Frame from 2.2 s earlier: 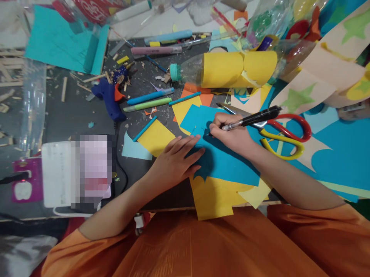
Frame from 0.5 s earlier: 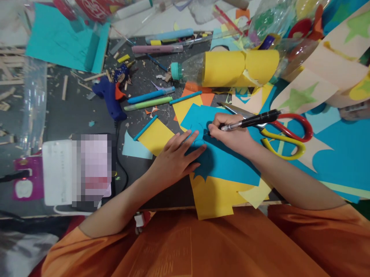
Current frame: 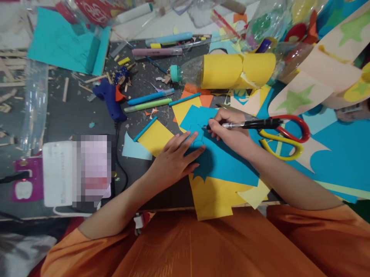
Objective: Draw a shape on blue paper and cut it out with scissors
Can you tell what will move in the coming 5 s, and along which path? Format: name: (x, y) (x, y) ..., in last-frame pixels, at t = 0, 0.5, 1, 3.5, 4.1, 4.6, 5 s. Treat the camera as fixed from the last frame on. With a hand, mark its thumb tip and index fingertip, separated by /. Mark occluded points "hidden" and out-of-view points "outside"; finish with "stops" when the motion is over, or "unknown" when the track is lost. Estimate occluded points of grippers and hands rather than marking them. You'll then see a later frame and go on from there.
black pen: (249, 124) (231, 146) (246, 138) (206, 124) stops
scissors with red and yellow handles: (267, 132) (267, 132) (267, 132) hidden (230, 164) stops
blue paper strip with drawn shape: (197, 128) (196, 135) (200, 143) (165, 137) (167, 138) (169, 138) (166, 135)
left hand: (196, 162)/(203, 148) (196, 162)/(203, 149) (195, 148)/(185, 139) (190, 133)/(197, 148) (193, 136)/(203, 150) (192, 138)/(203, 151) (191, 137)/(200, 151)
right hand: (206, 121)/(217, 130) (199, 131)/(193, 129) (207, 125)/(206, 118) unknown

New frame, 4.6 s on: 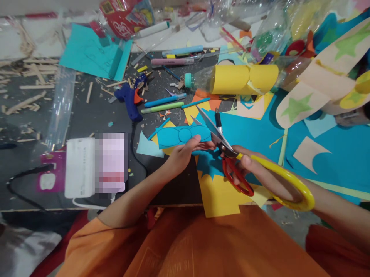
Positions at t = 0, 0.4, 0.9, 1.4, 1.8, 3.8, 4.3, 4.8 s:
blue paper strip with drawn shape: (184, 135) (182, 132) (181, 128) (179, 125) (179, 124) (188, 124) (190, 124) (192, 123)
left hand: (205, 135)/(213, 148) (205, 134)/(211, 148) (202, 134)/(206, 150) (198, 132)/(200, 148) (197, 132)/(199, 143) (201, 136)/(204, 156) (203, 136)/(204, 156) (200, 134)/(202, 152)
right hand: (239, 156)/(231, 169) (238, 160)/(229, 168) (239, 163)/(230, 167) (239, 169)/(232, 171) (238, 173)/(232, 172) (253, 164)/(220, 170) (248, 165)/(217, 164) (245, 168)/(220, 167)

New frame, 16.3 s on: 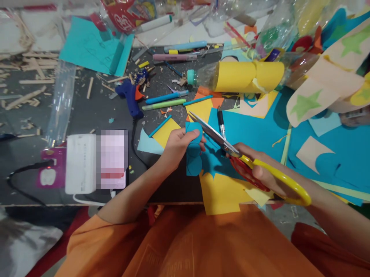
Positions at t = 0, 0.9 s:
scissors with red and yellow handles: (243, 158) (252, 133)
right hand: (257, 173)/(228, 163) (241, 153)/(236, 133)

